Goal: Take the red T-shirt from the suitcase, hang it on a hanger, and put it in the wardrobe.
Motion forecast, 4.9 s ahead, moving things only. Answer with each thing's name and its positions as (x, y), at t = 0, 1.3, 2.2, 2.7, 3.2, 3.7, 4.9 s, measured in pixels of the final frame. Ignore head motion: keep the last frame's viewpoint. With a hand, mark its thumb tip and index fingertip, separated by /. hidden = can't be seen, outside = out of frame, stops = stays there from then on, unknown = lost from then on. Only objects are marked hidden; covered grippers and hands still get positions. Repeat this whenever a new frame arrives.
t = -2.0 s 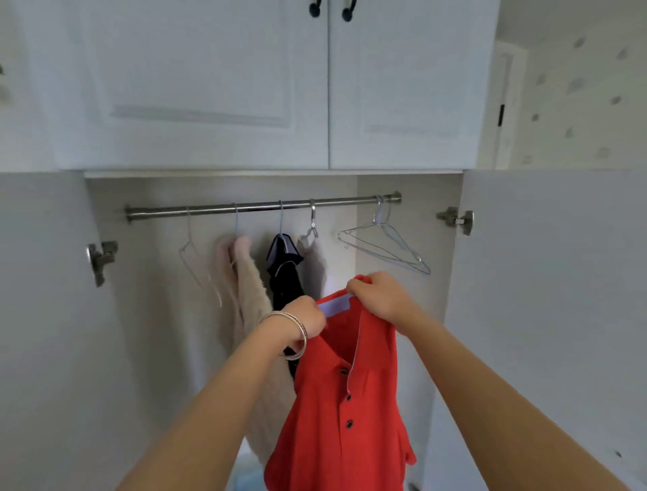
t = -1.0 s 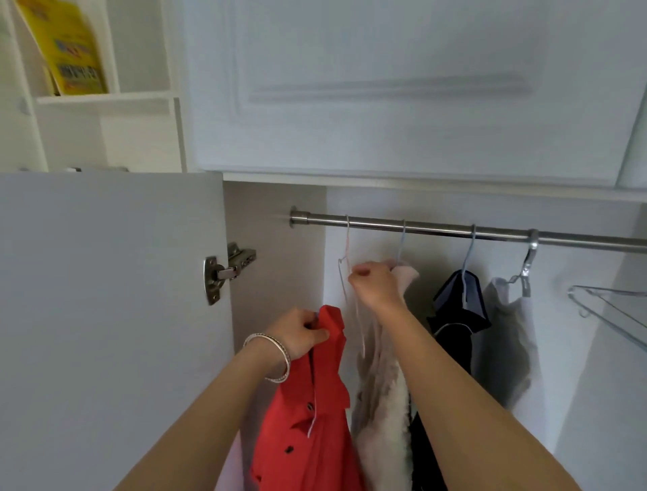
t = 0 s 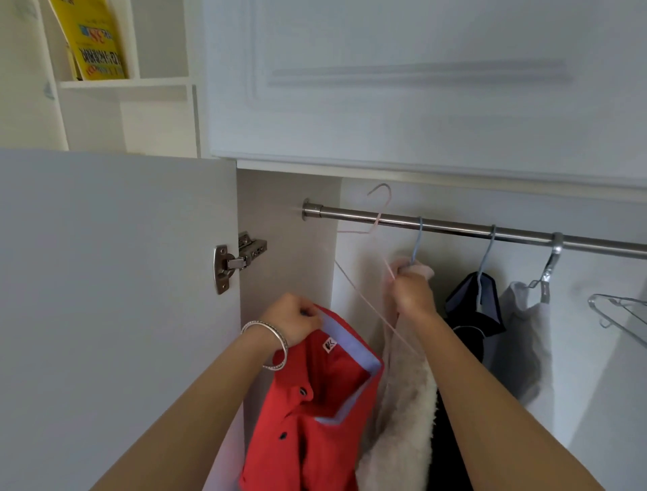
red polo T-shirt: (303, 435) outside outside outside outside outside outside
pink wire hanger: (376, 273) (428, 370) (377, 347) (400, 322) (392, 309) (373, 319) (436, 335)
left hand: (318, 317)/(319, 321) (273, 310)/(292, 307) (357, 292)/(371, 288) (380, 280)/(351, 302) (384, 268)/(328, 296) (356, 309)/(354, 298) (406, 324)/(399, 331)
right hand: (397, 278)/(397, 278) (476, 359)/(476, 369) (413, 332)/(410, 343) (513, 314)/(513, 304) (381, 387)/(383, 388) (478, 422)/(494, 435) outside

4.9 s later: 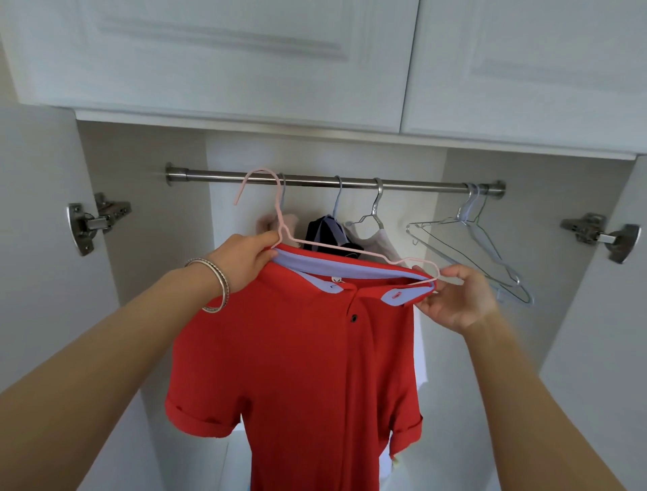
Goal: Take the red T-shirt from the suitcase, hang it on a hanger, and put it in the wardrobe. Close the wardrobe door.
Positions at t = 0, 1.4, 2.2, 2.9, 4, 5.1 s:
red polo T-shirt: (308, 380) (287, 381) (230, 338) (218, 326) (157, 449) (157, 449)
pink wire hanger: (291, 245) (304, 231) (232, 202) (226, 209) (173, 233) (173, 233)
white wardrobe door: (51, 294) (51, 294) (51, 294) (51, 294) (51, 294) outside
left hand: (273, 247)/(268, 253) (247, 239)/(241, 252) (238, 238)/(234, 230) (212, 254)/(217, 247) outside/(40, 420) unknown
right hand: (435, 279)/(413, 272) (344, 251)/(340, 252) (242, 241)/(231, 227) (216, 242)/(220, 230) (76, 388)/(46, 377) unknown

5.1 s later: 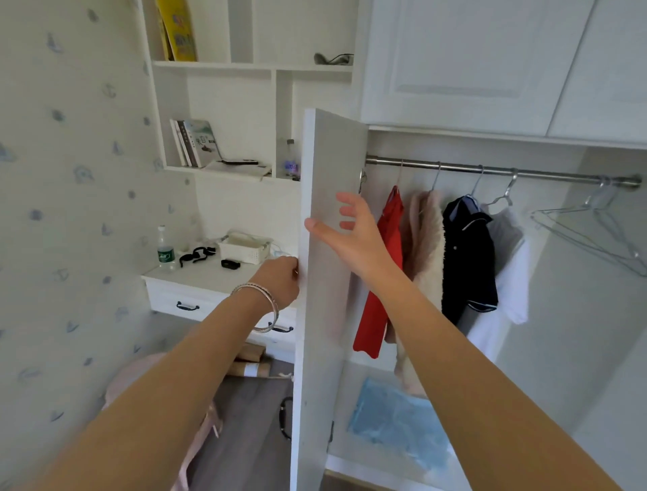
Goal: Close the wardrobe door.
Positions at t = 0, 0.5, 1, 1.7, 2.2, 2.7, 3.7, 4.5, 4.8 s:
white wardrobe door: (326, 314) (401, 302) (449, 249) (446, 222) (452, 217) stops
white wardrobe door: hidden outside outside outside outside outside outside outside (616, 334)
left hand: (286, 278)/(299, 280) (423, 279)/(411, 275) (493, 277)/(483, 263) (478, 255)/(479, 243) (480, 254)/(479, 244) (582, 270)/(583, 272) outside outside (616, 274)/(599, 271)
right hand: (308, 218)/(335, 193) (435, 219)/(436, 217) (533, 207)/(545, 228) (518, 193)/(514, 207) (517, 192)/(508, 201) outside outside outside (607, 268)/(606, 277)

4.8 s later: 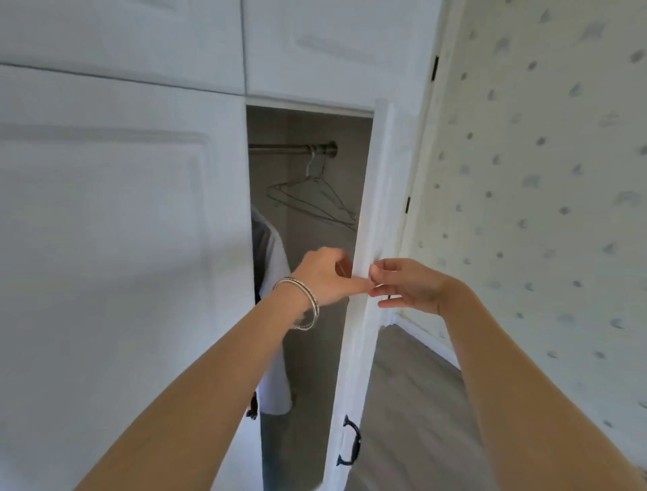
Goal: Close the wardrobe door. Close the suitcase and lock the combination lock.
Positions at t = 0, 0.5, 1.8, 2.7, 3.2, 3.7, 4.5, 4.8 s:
white wardrobe door: (369, 304) (340, 270) (300, 465) (300, 465) (300, 465) hidden hidden hidden
left hand: (379, 281)/(358, 276) (279, 246)/(273, 269) (432, 379)/(433, 379) outside outside outside outside outside
right hand: (365, 271)/(365, 278) (281, 236)/(295, 251) (440, 374)/(439, 377) unknown

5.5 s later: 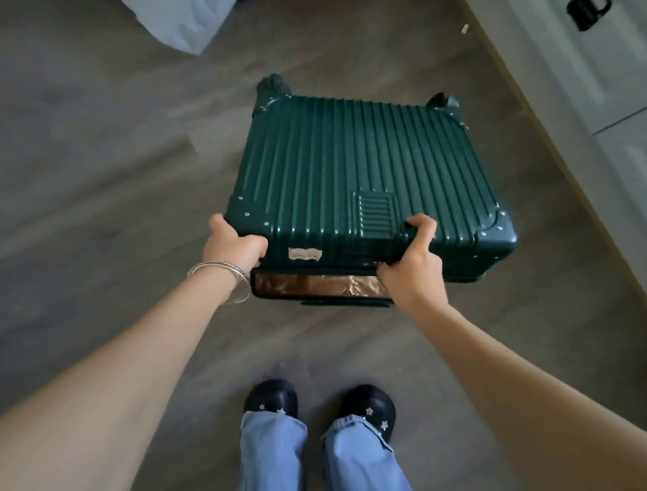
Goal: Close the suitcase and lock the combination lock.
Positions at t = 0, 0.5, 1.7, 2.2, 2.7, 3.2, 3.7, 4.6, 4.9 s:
dark green ribbed suitcase: (364, 192) (354, 215) (359, 219) (355, 215) (360, 212) (356, 217) stops
left hand: (260, 246)/(240, 221) (252, 296)/(244, 266) (252, 183)/(254, 165) (262, 157)/(265, 151) (256, 148)/(256, 143) (246, 164)/(249, 160) (237, 159)/(241, 164) (234, 163)/(238, 165) (231, 166)/(234, 166)
right hand: (386, 265)/(406, 221) (375, 303)/(376, 283) (252, 187)/(258, 153) (262, 156)/(272, 147) (262, 156)/(271, 151) (242, 187)/(250, 151) (246, 179)/(249, 140) (248, 200)/(251, 148) (249, 203)/(252, 152)

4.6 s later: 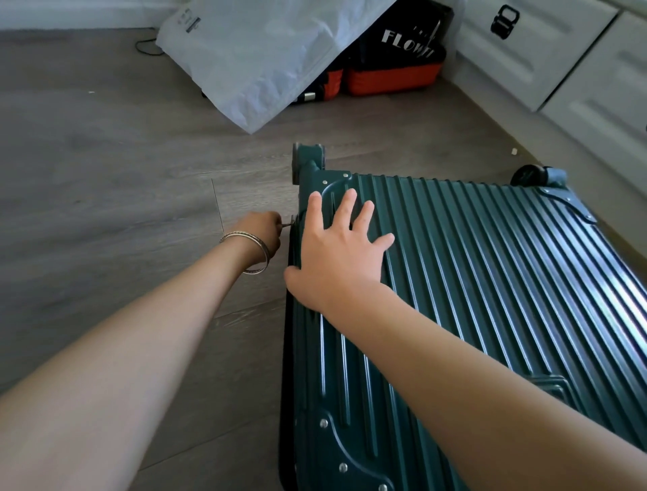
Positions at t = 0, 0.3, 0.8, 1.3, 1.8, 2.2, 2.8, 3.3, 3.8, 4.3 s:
dark green ribbed suitcase: (465, 319) (463, 319) (451, 296) (447, 288) (468, 300) (451, 273) (431, 275) (434, 282) (434, 272) (427, 272)
left hand: (273, 224)/(275, 230) (268, 227)/(269, 230) (270, 222)/(273, 221) (268, 284)/(269, 294) (264, 288)/(264, 293) (214, 332)/(212, 342) (311, 381)/(316, 382) (339, 398)/(342, 402) (554, 322)/(520, 336) (617, 238)/(548, 196)
right hand: (296, 262)/(318, 187) (297, 267)/(319, 190) (297, 237)/(319, 170) (285, 238)/(311, 172) (310, 446)/(275, 312) (255, 300)/(254, 212) (308, 334)/(326, 234) (319, 341)/(332, 247) (598, 281)/(611, 272) (614, 309)/(592, 313)

